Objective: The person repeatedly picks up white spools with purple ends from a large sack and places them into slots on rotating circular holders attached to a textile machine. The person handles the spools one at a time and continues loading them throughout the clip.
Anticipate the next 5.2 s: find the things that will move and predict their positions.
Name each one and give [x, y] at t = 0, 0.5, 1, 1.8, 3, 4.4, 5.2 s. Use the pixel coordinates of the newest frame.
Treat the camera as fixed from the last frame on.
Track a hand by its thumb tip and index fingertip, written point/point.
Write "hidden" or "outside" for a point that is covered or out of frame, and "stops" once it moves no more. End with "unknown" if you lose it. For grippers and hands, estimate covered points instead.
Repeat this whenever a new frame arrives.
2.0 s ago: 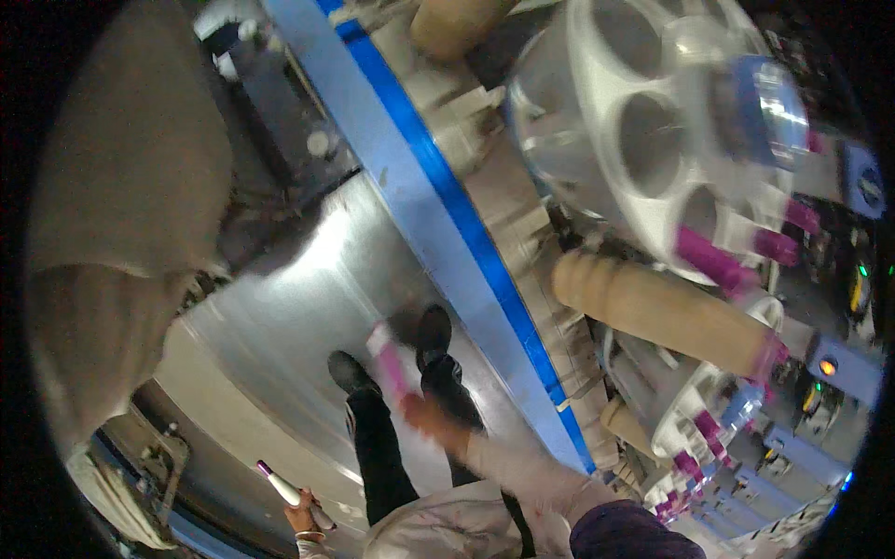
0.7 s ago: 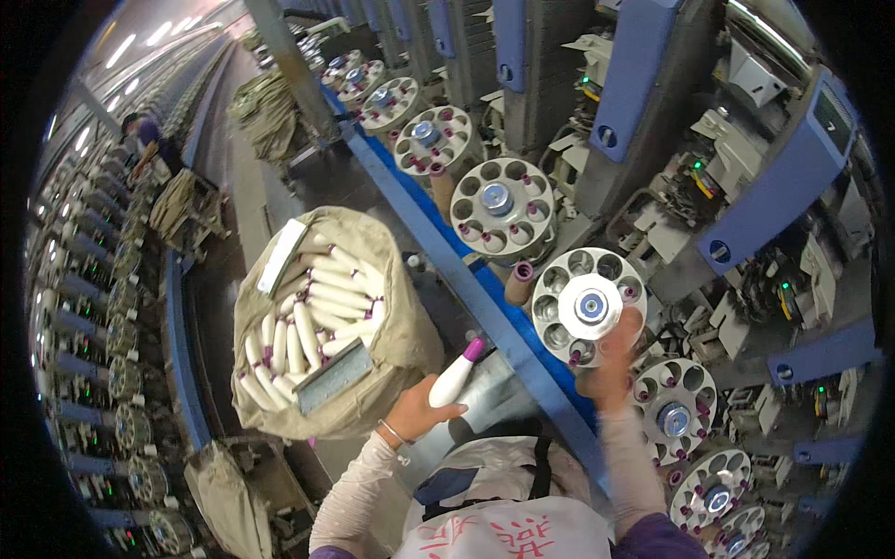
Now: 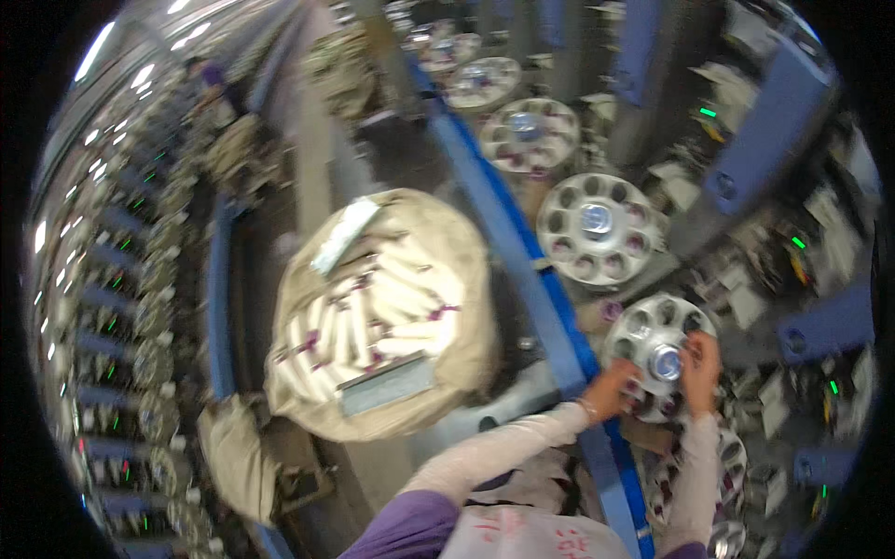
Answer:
large canvas sack cart of spools: [380, 316] [385, 322] [346, 259] stops
white spool with purple ends: hidden [466, 337] [440, 286] [629, 379] [603, 395] stops
white spool with purple ends: hidden [357, 313] [335, 315] [525, 305] [531, 269] [451, 336] [468, 403]
left hand: [626, 401]/[634, 375] [370, 322]/[348, 299] [334, 272]/[343, 266] [492, 243]/[505, 255] [497, 240]/[506, 242] [413, 427]/[413, 417] [456, 408]/[459, 393]
right hand: [680, 352]/[686, 339] [438, 308]/[435, 299] [397, 285]/[397, 267] [692, 362]/[679, 365] [707, 346]/[700, 352] [463, 349]/[464, 345] [477, 408]/[483, 398]

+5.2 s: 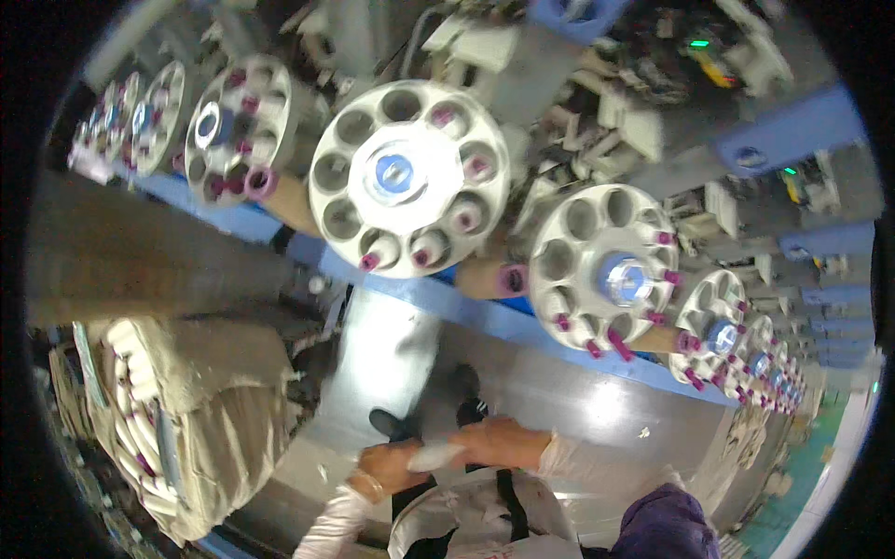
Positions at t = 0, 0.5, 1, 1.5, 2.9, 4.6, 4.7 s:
large canvas sack cart of spools: [189, 419] [189, 419] [189, 419] [181, 377] [90, 329] stops
white spool with purple ends: [434, 456] [509, 271] [502, 341] hidden hidden hidden hidden
white spool with purple ends: hidden hidden hidden [158, 316] [264, 243] hidden [317, 228]
white spool with purple ends: hidden hidden hidden [150, 406] [184, 316] [229, 227] [219, 225]
left hand: [426, 466]/[410, 444] [521, 287]/[501, 252] [297, 449]/[276, 438] [142, 390]/[134, 376] [140, 249]/[156, 249] [189, 239]/[173, 234] [172, 239]/[161, 233]
right hand: [450, 456]/[443, 434] [598, 282]/[606, 262] [460, 380]/[461, 371] [173, 356]/[167, 326] [358, 174]/[336, 194] [273, 228]/[279, 232] [311, 199]/[312, 211]

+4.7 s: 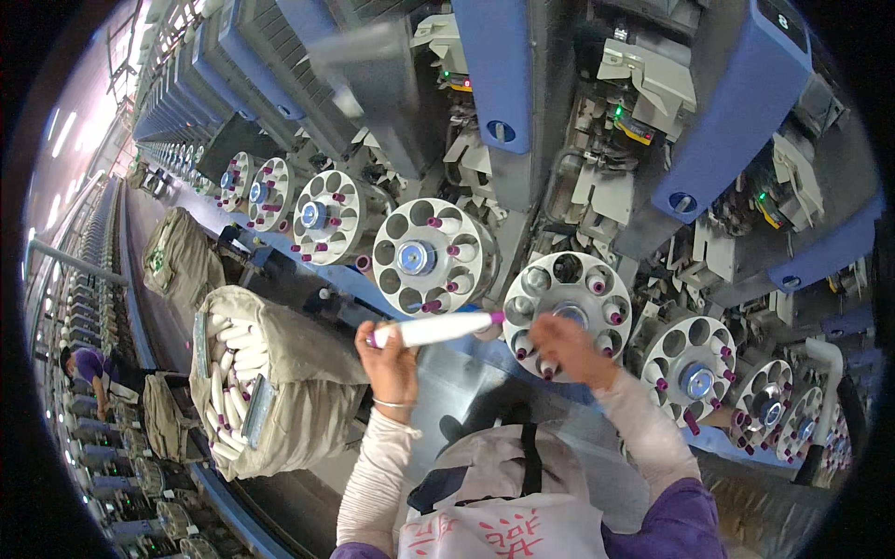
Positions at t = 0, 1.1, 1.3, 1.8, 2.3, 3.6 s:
large canvas sack cart of spools: [273, 382] [273, 382] [273, 382] [273, 382] [225, 407] [247, 398]
white spool with purple ends: [436, 328] [443, 329] [424, 357] [521, 323] hidden hidden
left hand: [389, 331]/[371, 321] [387, 333]/[374, 316] [386, 323]/[407, 310] [504, 318]/[523, 317] [263, 409]/[257, 397] [238, 337]/[242, 328]
right hand: [534, 329]/[530, 336] [584, 294]/[581, 299] [618, 302]/[616, 300] [576, 371]/[570, 364] [486, 330]/[466, 316] [310, 324]/[317, 299]

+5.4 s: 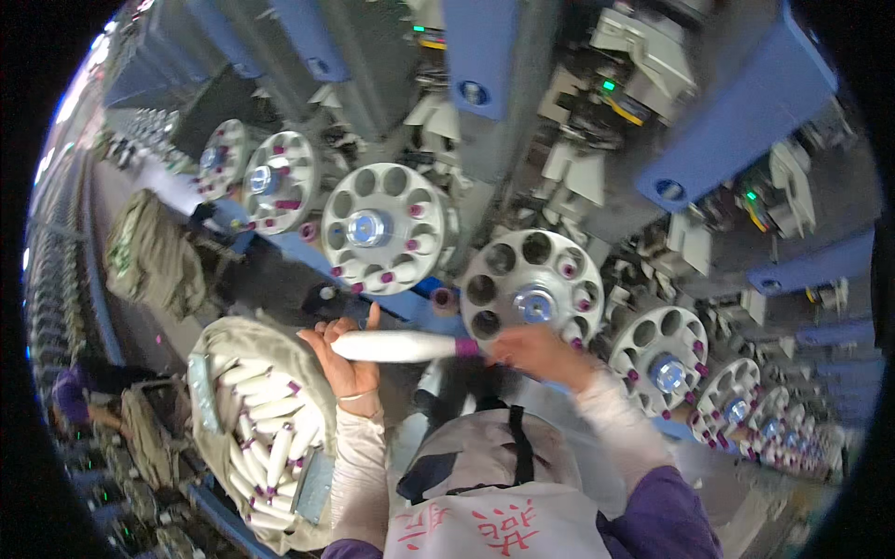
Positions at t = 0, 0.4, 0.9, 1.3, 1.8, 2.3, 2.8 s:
large canvas sack cart of spools: [266, 430] [266, 430] [266, 430] [266, 430] [266, 430] [267, 423] [230, 466]
white spool with purple ends: [406, 345] [424, 333] [421, 337] [457, 371] [470, 342] hidden hidden
white spool with purple ends: hidden hidden hidden hidden hidden [313, 440] [264, 445]
white spool with purple ends: hidden hidden hidden hidden hidden [305, 365] [287, 358]
left hand: [319, 336]/[344, 336] [381, 335]/[364, 331] [371, 343]/[355, 339] [440, 334]/[469, 329] [425, 380]/[406, 357] [322, 457]/[306, 424] [230, 408]/[220, 390]
right hand: [501, 343]/[493, 344] [534, 305]/[534, 293] [525, 318]/[521, 317] [549, 307]/[553, 299] [499, 308]/[500, 301] [292, 380]/[284, 364] [332, 351]/[330, 328]

